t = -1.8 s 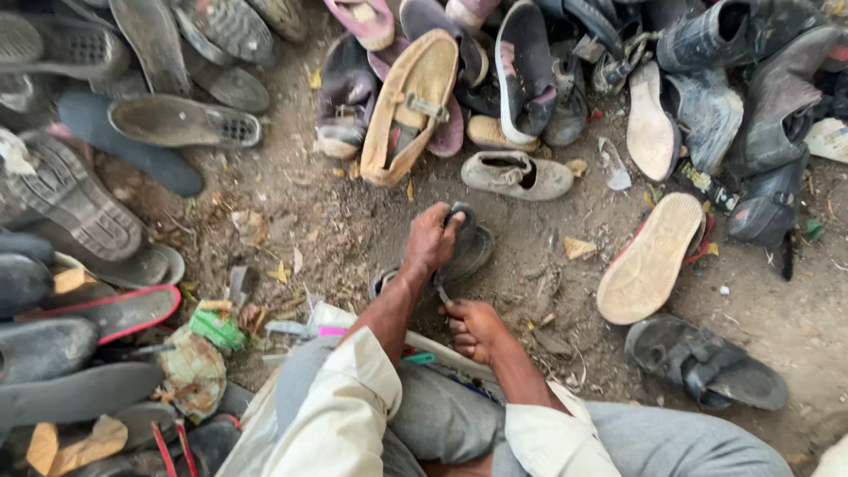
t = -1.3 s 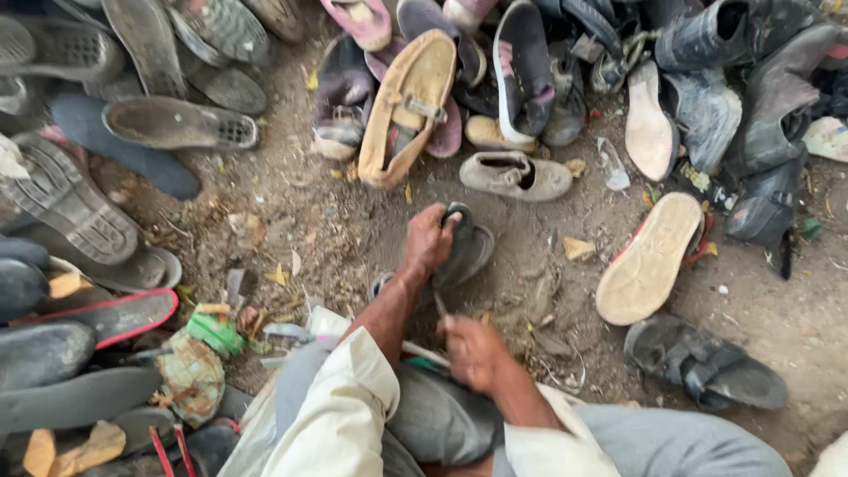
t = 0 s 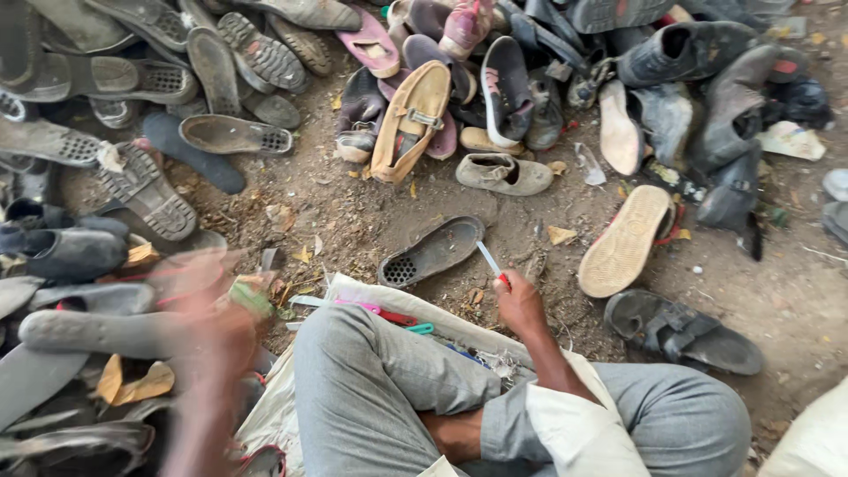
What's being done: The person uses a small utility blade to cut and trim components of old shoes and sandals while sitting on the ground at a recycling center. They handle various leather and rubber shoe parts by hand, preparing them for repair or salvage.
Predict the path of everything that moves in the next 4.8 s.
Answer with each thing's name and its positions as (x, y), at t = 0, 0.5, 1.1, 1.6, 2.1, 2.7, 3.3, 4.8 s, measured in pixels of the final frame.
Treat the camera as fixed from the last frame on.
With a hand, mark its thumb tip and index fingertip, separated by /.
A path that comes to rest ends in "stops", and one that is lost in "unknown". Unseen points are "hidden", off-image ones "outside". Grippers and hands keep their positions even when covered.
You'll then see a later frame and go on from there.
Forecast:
red-handled utility knife: (493, 265) (530, 280) (516, 275) (504, 276) (500, 270) (499, 261) (497, 252) (493, 270)
small beige canvas shoe (upper): (504, 174) (504, 174) (504, 174) (499, 169) (469, 220) (473, 221) (477, 223) (477, 228)
left hand: (315, 292)/(307, 250) (426, 273)/(417, 237) (249, 17)/(244, 0) (495, 176)/(497, 153) (463, 249)/(462, 223) (481, 261)/(491, 234) (467, 247)/(475, 231) (467, 243)/(473, 227)
right hand: (498, 279)/(500, 277) (540, 298)/(540, 292) (522, 288)/(525, 279) (514, 292)/(517, 284) (511, 284)/(511, 288) (485, 257)/(489, 251) (508, 270)/(509, 276) (496, 282)/(498, 284)

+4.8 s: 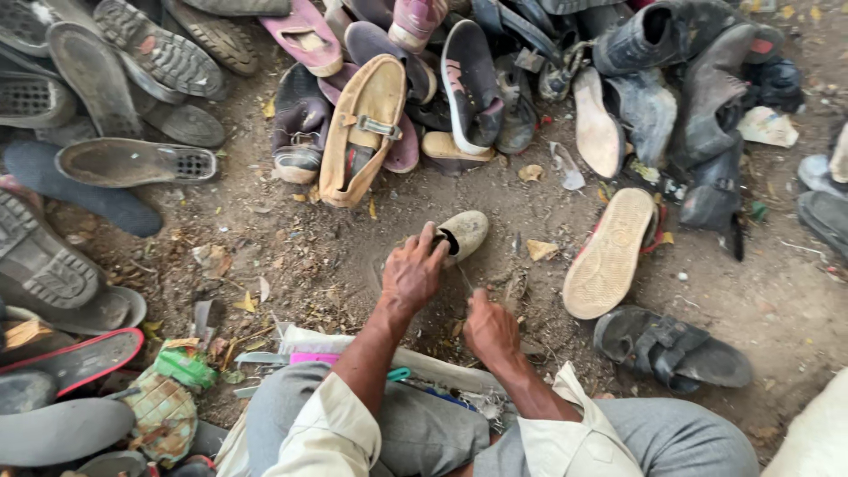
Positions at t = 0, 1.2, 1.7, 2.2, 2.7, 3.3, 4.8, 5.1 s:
red-handled utility knife: (468, 285) (449, 276) (445, 267) (442, 269) (440, 283) (433, 295) (479, 284) (479, 283)
small beige canvas shoe (upper): (448, 242) (447, 235) (416, 230) (422, 249) (418, 253) (427, 252) (442, 256) (448, 258)
left hand: (439, 262)/(444, 243) (442, 261)/(444, 243) (435, 248)/(426, 242) (443, 231)/(443, 200) (439, 226)/(440, 197) (440, 220)/(444, 193) (430, 260)/(421, 211) (452, 270)/(428, 212)
right hand: (472, 299)/(474, 300) (447, 280)/(442, 286) (449, 275)/(448, 281) (446, 271)/(444, 278) (442, 284)/(443, 293) (432, 297)/(429, 312) (480, 288)/(480, 291) (480, 286)/(481, 290)

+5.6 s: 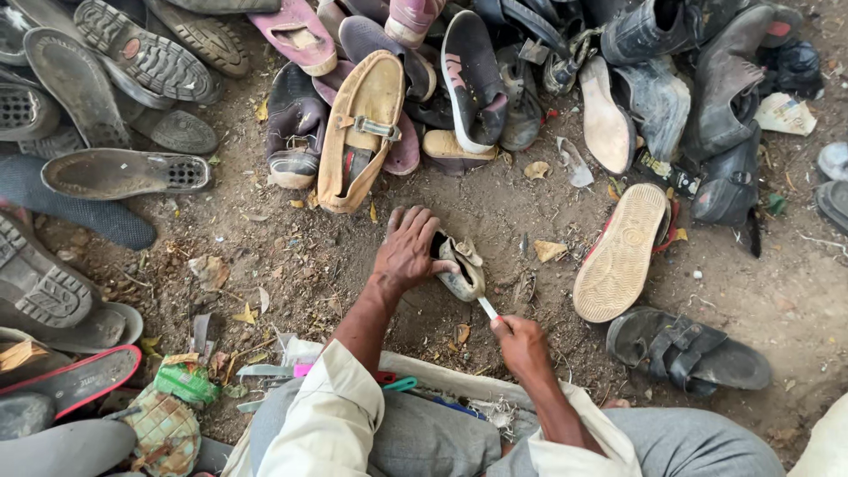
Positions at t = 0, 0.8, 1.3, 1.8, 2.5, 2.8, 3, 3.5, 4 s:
red-handled utility knife: (490, 311) (458, 301) (502, 265) (498, 263) (493, 287) (493, 275) (491, 284) (497, 268) (502, 270)
small beige canvas shoe (upper): (454, 265) (453, 256) (464, 241) (468, 238) (476, 246) (475, 244) (481, 246) (475, 240) (477, 250)
left hand: (458, 275)/(433, 217) (457, 271)/(433, 215) (460, 274)/(430, 233) (465, 262)/(436, 238) (466, 262)/(440, 238) (464, 265)/(440, 237) (465, 263)/(442, 240) (474, 269)/(442, 245) (500, 251)/(472, 235)
right hand: (492, 321)/(493, 333) (458, 320)/(458, 329) (504, 277)/(506, 283) (497, 270)/(497, 280) (493, 297)/(494, 303) (493, 286)/(490, 297) (490, 301)/(491, 309) (496, 282)/(498, 291) (507, 279)/(511, 289)

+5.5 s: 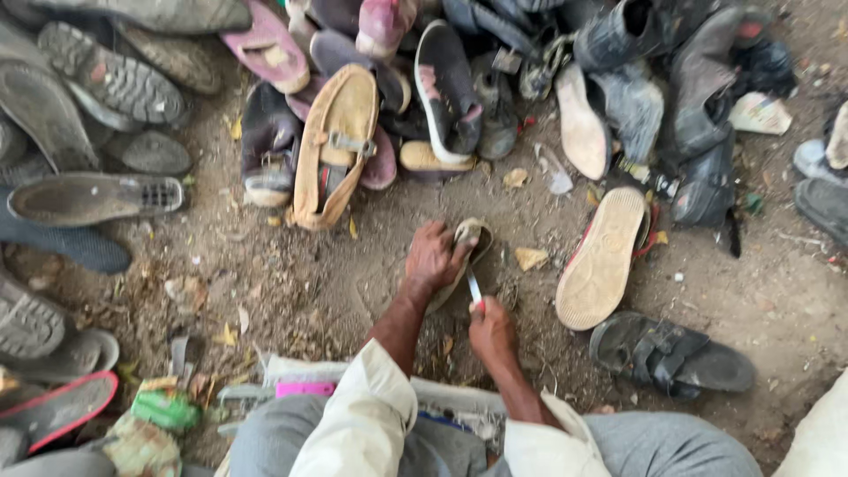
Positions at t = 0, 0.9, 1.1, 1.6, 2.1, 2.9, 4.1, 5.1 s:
red-handled utility knife: (476, 291) (470, 290) (468, 279) (457, 298) (460, 292) (460, 320) (458, 292) (456, 309)
small beige canvas shoe (upper): (461, 252) (459, 245) (462, 242) (460, 231) (438, 246) (442, 266) (418, 288) (402, 266)
left hand: (474, 237)/(458, 231) (471, 231)/(456, 231) (472, 230)/(456, 230) (467, 225)/(453, 224) (447, 229)/(422, 208) (449, 239)/(445, 197) (396, 249)/(367, 223) (443, 274)/(431, 263)
right hand: (474, 305)/(477, 308) (467, 309)/(469, 320) (465, 289)/(469, 301) (458, 310)/(460, 319) (460, 295)/(463, 302) (463, 320)/(461, 334) (459, 296)/(463, 307) (459, 313)/(464, 322)

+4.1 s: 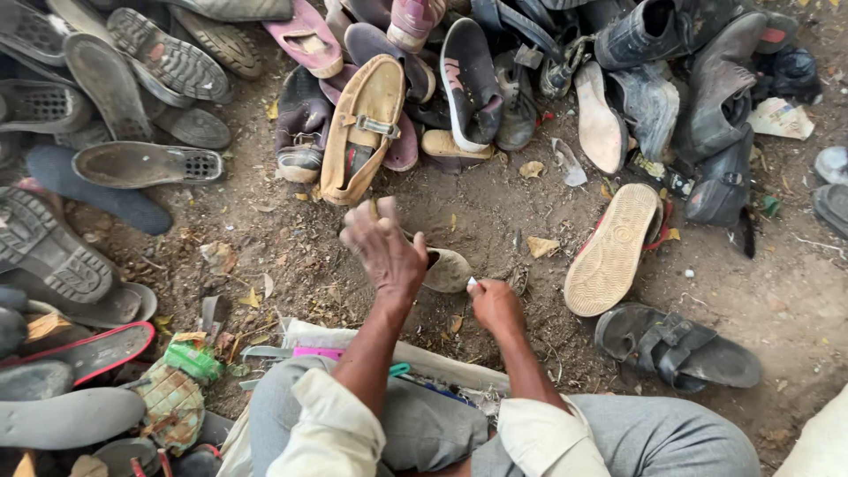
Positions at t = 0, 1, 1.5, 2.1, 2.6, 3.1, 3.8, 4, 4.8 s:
red-handled utility knife: (472, 284) (469, 300) (485, 260) (476, 279) (463, 290) (453, 288) (472, 295) (471, 300) (463, 299)
small beige canvas shoe (upper): (435, 269) (421, 251) (422, 253) (421, 253) (418, 252) (417, 242) (399, 245) stops
left hand: (417, 231)/(393, 203) (460, 262)/(448, 250) (455, 243)/(438, 239) (451, 241)/(440, 232) (448, 241)/(436, 240) (445, 232)/(432, 235) (423, 247)/(400, 211) (430, 265)/(417, 226) (443, 288)/(432, 234)
right hand: (473, 287)/(475, 299) (471, 304)/(476, 314) (490, 270)/(493, 279) (481, 289)/(482, 304) (464, 307)/(465, 317) (456, 314)/(460, 321) (478, 313)/(474, 319) (476, 316)/(470, 322) (466, 313)/(457, 313)

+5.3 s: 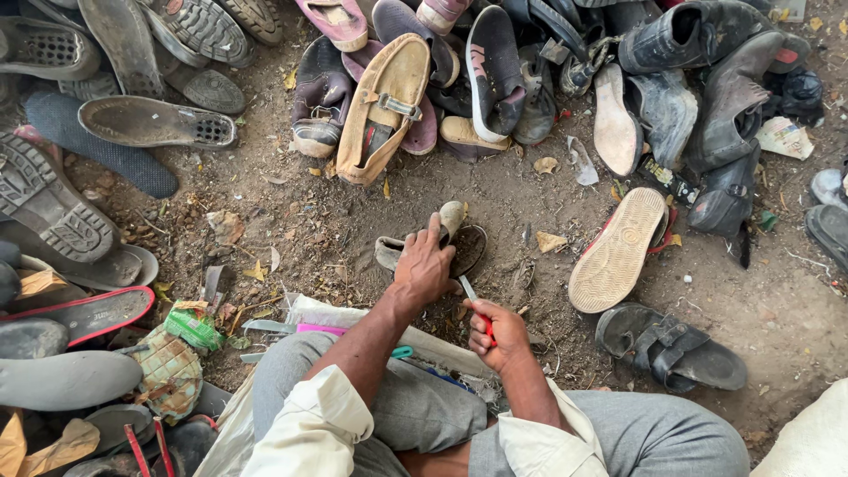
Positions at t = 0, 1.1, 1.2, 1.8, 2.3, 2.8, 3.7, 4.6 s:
red-handled utility knife: (476, 303) (482, 288) (480, 292) (466, 285) (465, 278) (491, 265) (486, 296) (471, 315)
small beige canvas shoe (upper): (421, 241) (422, 244) (420, 241) (352, 197) hidden hidden hidden hidden
small dark grey-green shoe: (535, 103) (535, 103) (535, 103) (535, 103) (535, 103) (535, 103) (535, 103) (538, 201)
left hand: (457, 294)/(447, 257) (446, 262)/(444, 263) (447, 260)/(445, 260) (363, 216)/(353, 235) (364, 277)/(335, 266) (415, 283)/(412, 252) (490, 173)/(482, 151) (532, 258)/(537, 245)
right hand: (478, 302)/(465, 303) (490, 304)/(484, 310) (483, 299)/(479, 305) (475, 306)/(471, 310) (470, 301)/(468, 302) (492, 285)/(489, 285) (497, 310)/(496, 304) (483, 327)/(483, 330)

